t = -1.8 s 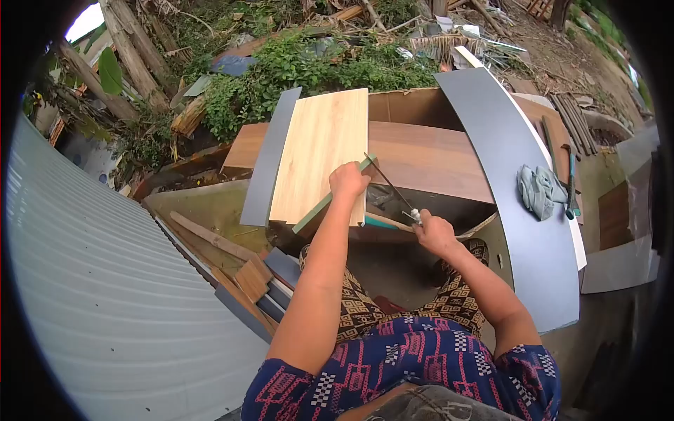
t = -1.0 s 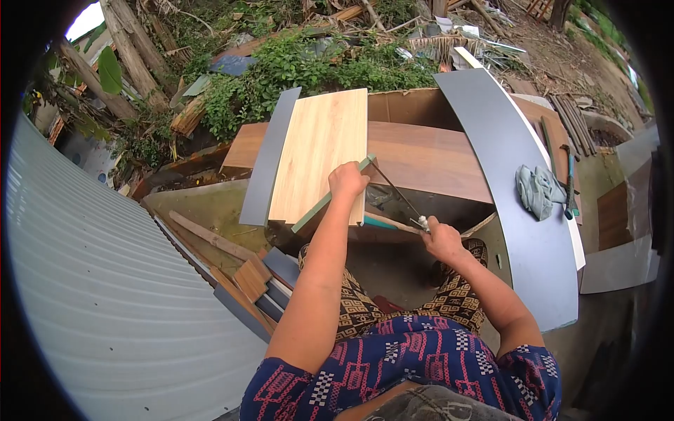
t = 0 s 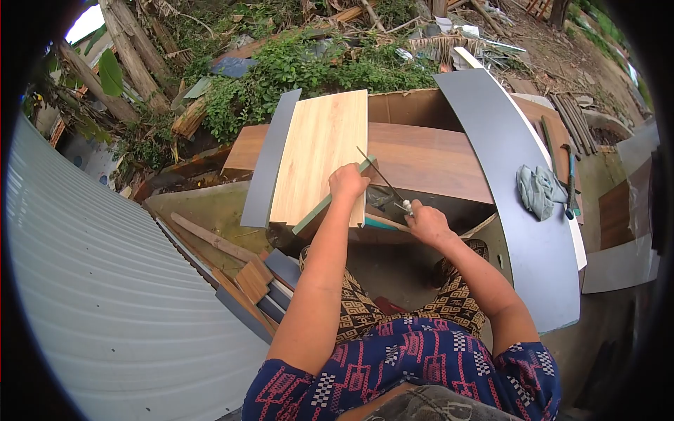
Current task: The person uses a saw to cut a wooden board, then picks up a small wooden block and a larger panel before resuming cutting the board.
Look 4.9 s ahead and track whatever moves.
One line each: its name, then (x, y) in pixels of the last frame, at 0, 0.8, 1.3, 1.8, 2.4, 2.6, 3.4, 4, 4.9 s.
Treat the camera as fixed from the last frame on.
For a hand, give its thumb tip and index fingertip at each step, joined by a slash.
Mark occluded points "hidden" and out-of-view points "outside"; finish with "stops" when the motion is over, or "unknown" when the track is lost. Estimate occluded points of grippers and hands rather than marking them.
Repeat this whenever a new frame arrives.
hand saw: (390, 185) (399, 195) (372, 163) (384, 175) (398, 193) (397, 190) (404, 196) (373, 164) (375, 167)
right hand: (409, 217)/(417, 212) (419, 227)/(428, 220) (392, 194)/(396, 189) (402, 208)/(409, 203) (421, 228)/(429, 222) (419, 223)/(427, 218) (427, 230)/(435, 224) (392, 195)/(398, 190) (394, 199)/(401, 194)

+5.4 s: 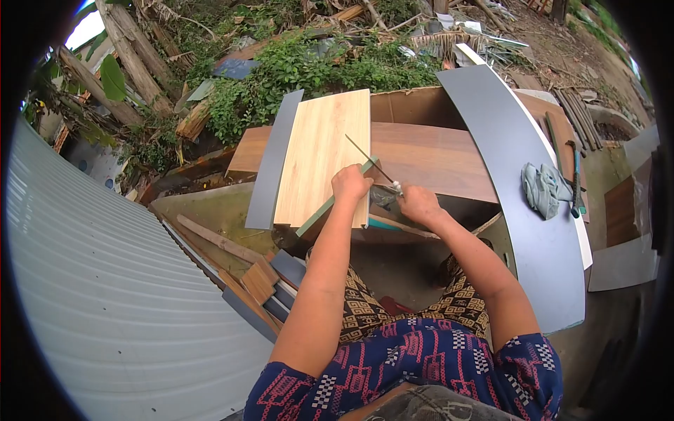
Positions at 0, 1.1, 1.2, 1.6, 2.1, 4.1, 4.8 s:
hand saw: (379, 169) (368, 158) (376, 168) (398, 189) (376, 166) (390, 185) (378, 170)
right hand: (401, 197)/(406, 194) (385, 188)/(392, 182) (395, 201)/(403, 194) (420, 221)/(427, 215) (394, 198)/(401, 194) (407, 217)/(416, 212) (395, 203)/(403, 198)

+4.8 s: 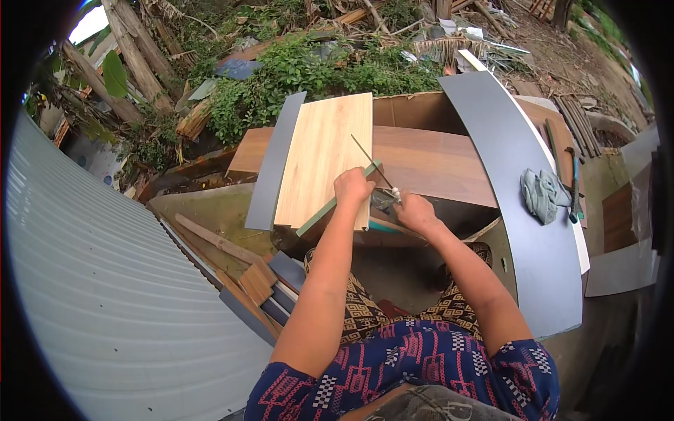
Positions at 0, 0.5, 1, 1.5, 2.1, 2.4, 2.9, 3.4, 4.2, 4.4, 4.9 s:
hand saw: (380, 173) (393, 187) (382, 176) (379, 170) (394, 190) (383, 175) (388, 182) (371, 161) (380, 171) (373, 163) (388, 181)
right hand: (396, 206)/(404, 202) (410, 219)/(418, 215) (398, 208)/(407, 203) (398, 202)/(405, 196) (411, 223)/(420, 217) (403, 207)/(408, 202) (403, 215)/(412, 209) (390, 192)/(396, 187) (399, 202)/(406, 196) (393, 194)/(396, 190) (405, 212)/(413, 206)

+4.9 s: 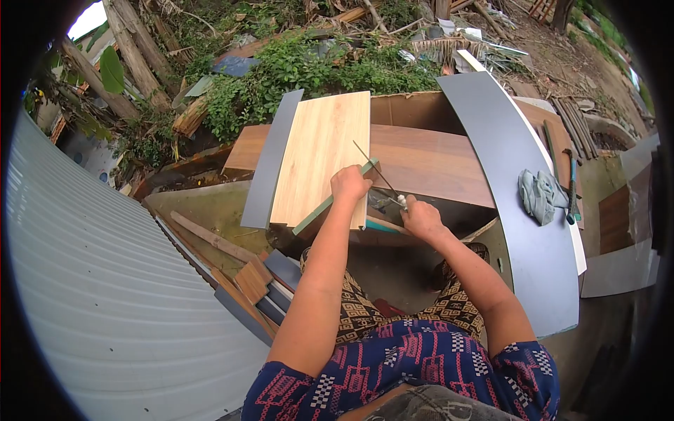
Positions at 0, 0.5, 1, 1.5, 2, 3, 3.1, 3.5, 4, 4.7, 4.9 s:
hand saw: (385, 180) (377, 171) (375, 167) (386, 183) (388, 184) (383, 180) (389, 185) (371, 161) (389, 184) stops
right hand: (403, 212)/(410, 206) (393, 203)/(400, 198) (395, 200)/(400, 195) (403, 216)/(411, 211) (406, 215)/(414, 210) (400, 212)/(408, 208) (405, 217)/(413, 212) (390, 194)/(394, 190) (406, 216)/(414, 211) stops

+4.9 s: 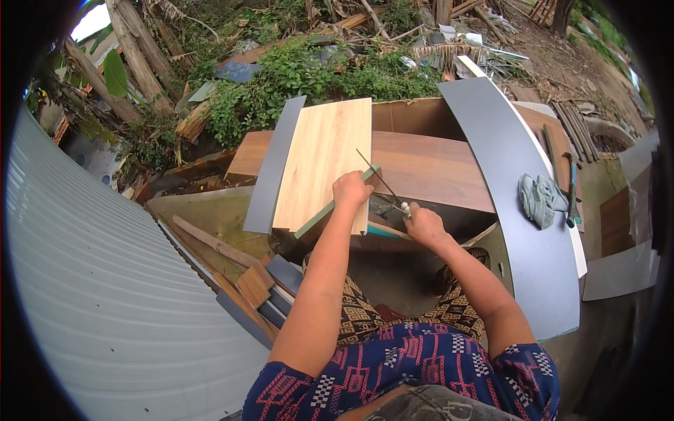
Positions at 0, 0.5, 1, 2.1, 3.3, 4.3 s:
hand saw: (389, 187) (379, 178) (377, 174) (370, 166) (392, 192) (393, 193)
right hand: (406, 219)/(414, 213) (396, 210)/(403, 205) (395, 204)/(401, 200) (388, 196)/(394, 191) (411, 223)/(417, 218) (411, 223)/(419, 218)

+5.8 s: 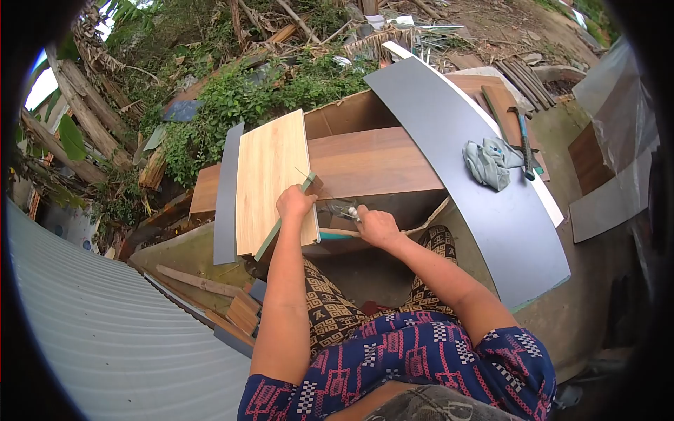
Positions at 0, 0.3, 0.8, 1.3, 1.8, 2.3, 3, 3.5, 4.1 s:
hand saw: (331, 200) (331, 200) (331, 199) (331, 200) (331, 200) (335, 196) (331, 188) (316, 182) (305, 177)
right hand: (361, 221)/(366, 216) (361, 222)/(366, 216) (361, 223)/(366, 217) (359, 224)/(366, 216) (357, 227)/(366, 218) (358, 223)/(368, 217) (352, 215)/(362, 209) (338, 210)/(347, 202) (332, 199)/(335, 194)

